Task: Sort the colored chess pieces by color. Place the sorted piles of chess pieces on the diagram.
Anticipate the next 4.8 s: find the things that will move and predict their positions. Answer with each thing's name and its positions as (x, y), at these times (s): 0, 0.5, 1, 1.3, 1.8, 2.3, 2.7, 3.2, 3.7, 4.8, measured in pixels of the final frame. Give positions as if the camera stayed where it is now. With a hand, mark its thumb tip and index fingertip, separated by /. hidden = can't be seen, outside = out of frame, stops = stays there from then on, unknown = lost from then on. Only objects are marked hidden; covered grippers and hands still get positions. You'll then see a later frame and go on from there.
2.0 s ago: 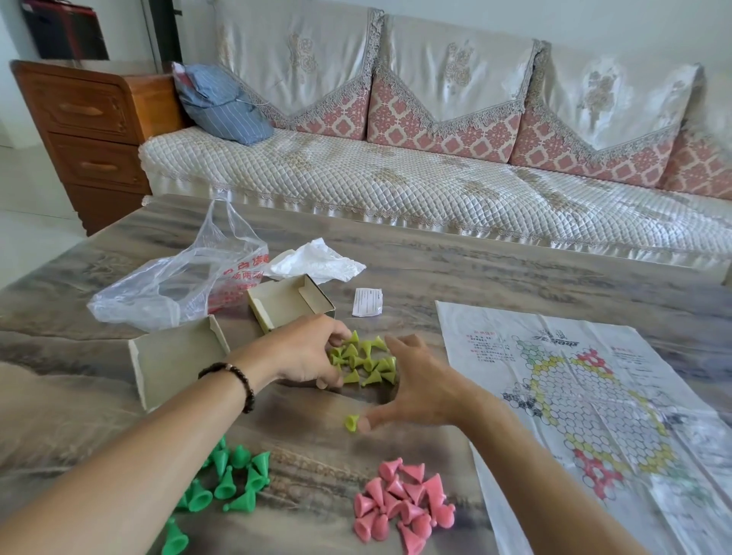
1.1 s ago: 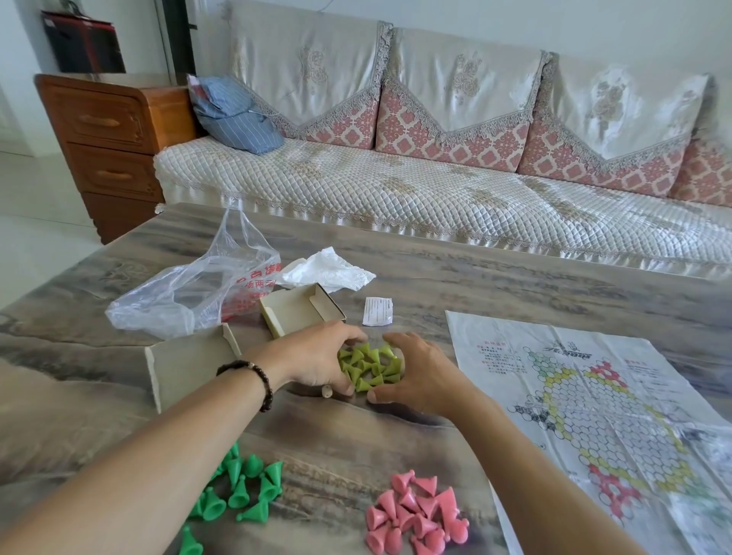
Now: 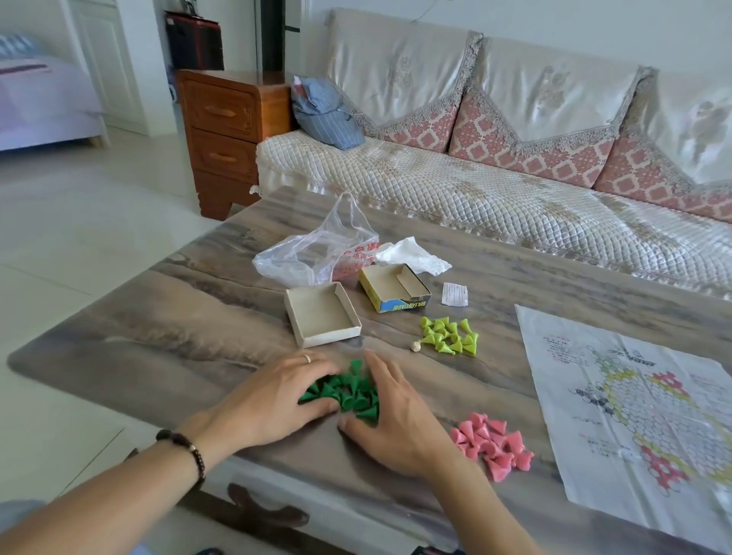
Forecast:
pile of green chess pieces: (345, 391) (337, 385) (346, 383) (347, 382) (348, 388) (354, 373) (381, 367) (414, 368) (534, 321) (595, 348)
left hand: (341, 402)/(344, 368) (330, 381)/(333, 371) (332, 370)/(338, 370) (331, 370)/(322, 371) (332, 367)/(311, 384) (324, 375)/(306, 387) (367, 375)/(336, 386) (394, 380)/(373, 384) (522, 312)/(504, 326) (590, 303)/(582, 322)
right hand: (340, 411)/(360, 341) (336, 385)/(339, 371) (354, 389)/(358, 385) (343, 379)/(357, 388) (356, 381)/(371, 395) (359, 358)/(380, 380) (394, 333)/(406, 353) (431, 325)/(443, 350) (560, 311)/(575, 330) (631, 316)/(618, 327)

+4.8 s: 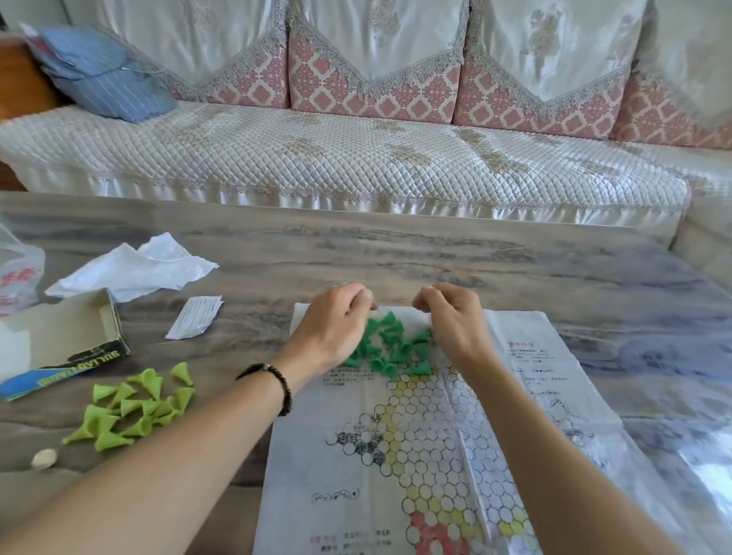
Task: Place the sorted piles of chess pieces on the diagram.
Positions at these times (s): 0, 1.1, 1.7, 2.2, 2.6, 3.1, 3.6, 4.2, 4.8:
pile of pink chess pieces: outside outside outside outside outside outside outside outside (173, 536)
left hand: (367, 289)/(370, 314) (371, 369)/(392, 302) (369, 360)/(380, 304) (303, 391)/(310, 340) outside/(164, 476) outside outside outside (132, 511)/outside
right hand: (426, 291)/(414, 310) (394, 370)/(402, 306) (397, 366)/(406, 306) (320, 386)/(346, 329) outside/(233, 465) outside outside (136, 540)/outside (225, 487)/outside

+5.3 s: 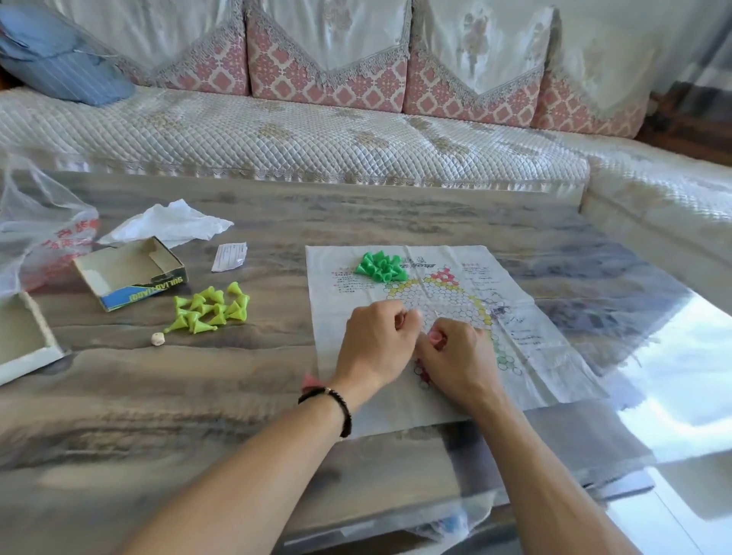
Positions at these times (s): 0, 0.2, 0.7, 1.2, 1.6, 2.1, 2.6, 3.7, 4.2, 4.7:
pile of pink chess pieces: (421, 334) (422, 369) (411, 367) (428, 370) (426, 366) (430, 372) stops
left hand: (414, 306)/(389, 336) (415, 307)/(404, 339) (331, 361)/(325, 339) (400, 372)/(397, 356) (414, 394)/(412, 351) (420, 402)/(432, 351) (371, 363)/(365, 312) (220, 316)/(195, 263) (187, 320)/(191, 311) (196, 318)/(197, 319)
right hand: (423, 334)/(443, 354) (432, 334)/(427, 346) (437, 334)/(420, 333) (472, 368)/(466, 334) (421, 402)/(438, 340) (433, 402)/(436, 339) (381, 340)/(396, 301) (229, 321)/(230, 264) (202, 326)/(190, 279) (218, 317)/(222, 317)

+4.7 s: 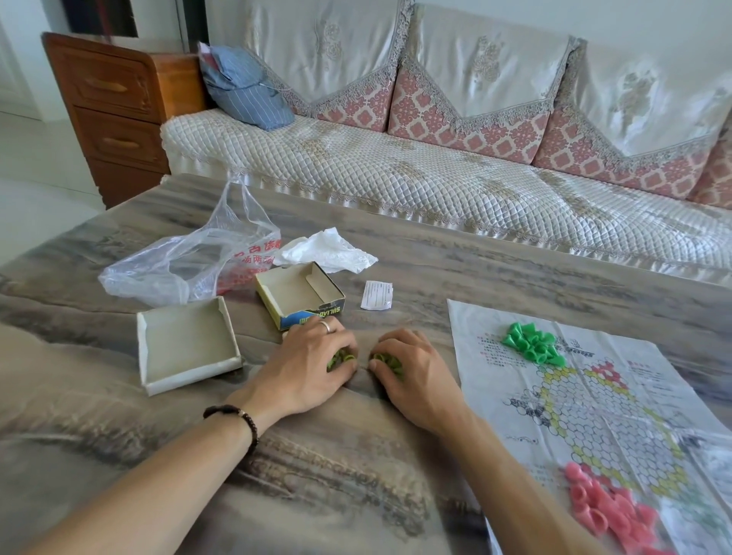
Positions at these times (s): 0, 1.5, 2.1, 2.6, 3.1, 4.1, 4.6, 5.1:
pile of yellow-green chess pieces: (366, 360) (373, 365) (392, 357) (581, 350) (708, 380) (723, 434) (725, 441) (720, 439)
left hand: (358, 361)/(352, 358) (342, 357)/(323, 372) (366, 348)/(337, 365) (537, 336)/(507, 361) (673, 362)/(666, 383) (670, 427)/(665, 369) (694, 449)/(719, 411) (700, 440)/(700, 375)
right hand: (372, 361)/(371, 360) (397, 352)/(420, 379) (413, 345)/(433, 372) (604, 334)/(626, 371) (718, 359)/(717, 397) outside outside outside

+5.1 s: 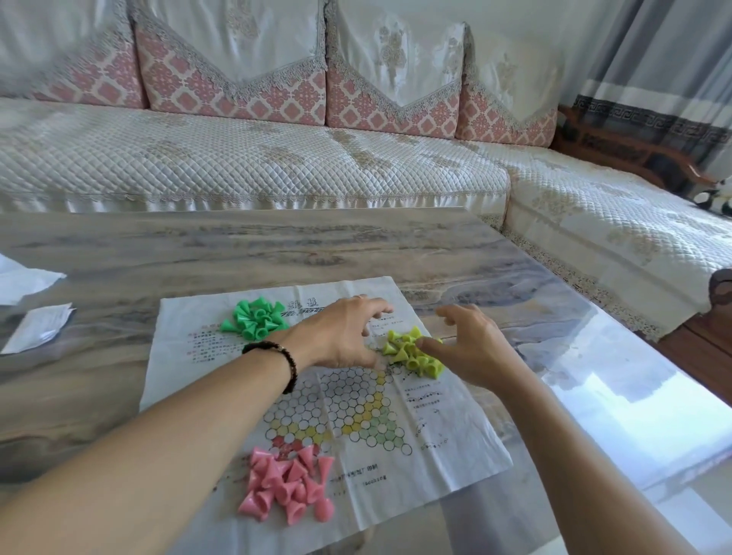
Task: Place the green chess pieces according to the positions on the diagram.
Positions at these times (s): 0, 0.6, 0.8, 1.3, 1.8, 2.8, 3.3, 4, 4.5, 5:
green cone chess piece: hidden hidden (265, 333) (303, 331) (287, 333) stops
green cone chess piece: hidden hidden hidden hidden hidden (278, 315) (287, 307) (297, 336) (295, 337) hidden
left hand: (390, 362)/(394, 301) (177, 398)/(206, 348) (178, 409)/(198, 344) (162, 413)/(185, 343) (151, 417)/(183, 340) (157, 415)/(183, 341) (156, 415)/(182, 340) (160, 415)/(183, 341) (157, 417)/(181, 341) (166, 415)/(179, 341)
right hand: (414, 339)/(436, 304) (290, 331)/(288, 312) (280, 334)/(274, 315) (324, 328)/(317, 329) (304, 328)/(303, 328) (284, 315)/(272, 308) (295, 296)/(286, 299) (294, 330)/(290, 324) (292, 334)/(289, 327) (286, 315)/(270, 312)

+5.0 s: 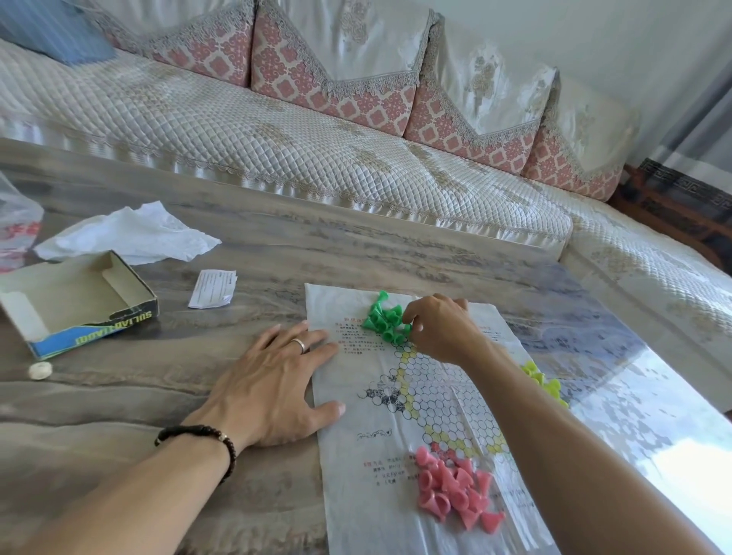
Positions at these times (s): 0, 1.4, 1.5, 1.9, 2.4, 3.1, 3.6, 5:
green cone chess piece: (407, 330) (420, 356) (420, 356) (421, 355) (421, 355) (421, 355) hidden hidden
green cone chess piece: hidden hidden hidden (399, 339) (391, 333) (410, 340) (410, 358) (411, 360)
right hand: (420, 324)/(401, 318) (417, 349)/(413, 342) (418, 349)/(412, 341) (408, 331)/(407, 320) (397, 333)/(384, 323) (418, 331)/(408, 331) (411, 349)/(406, 345) (418, 330)/(403, 330)

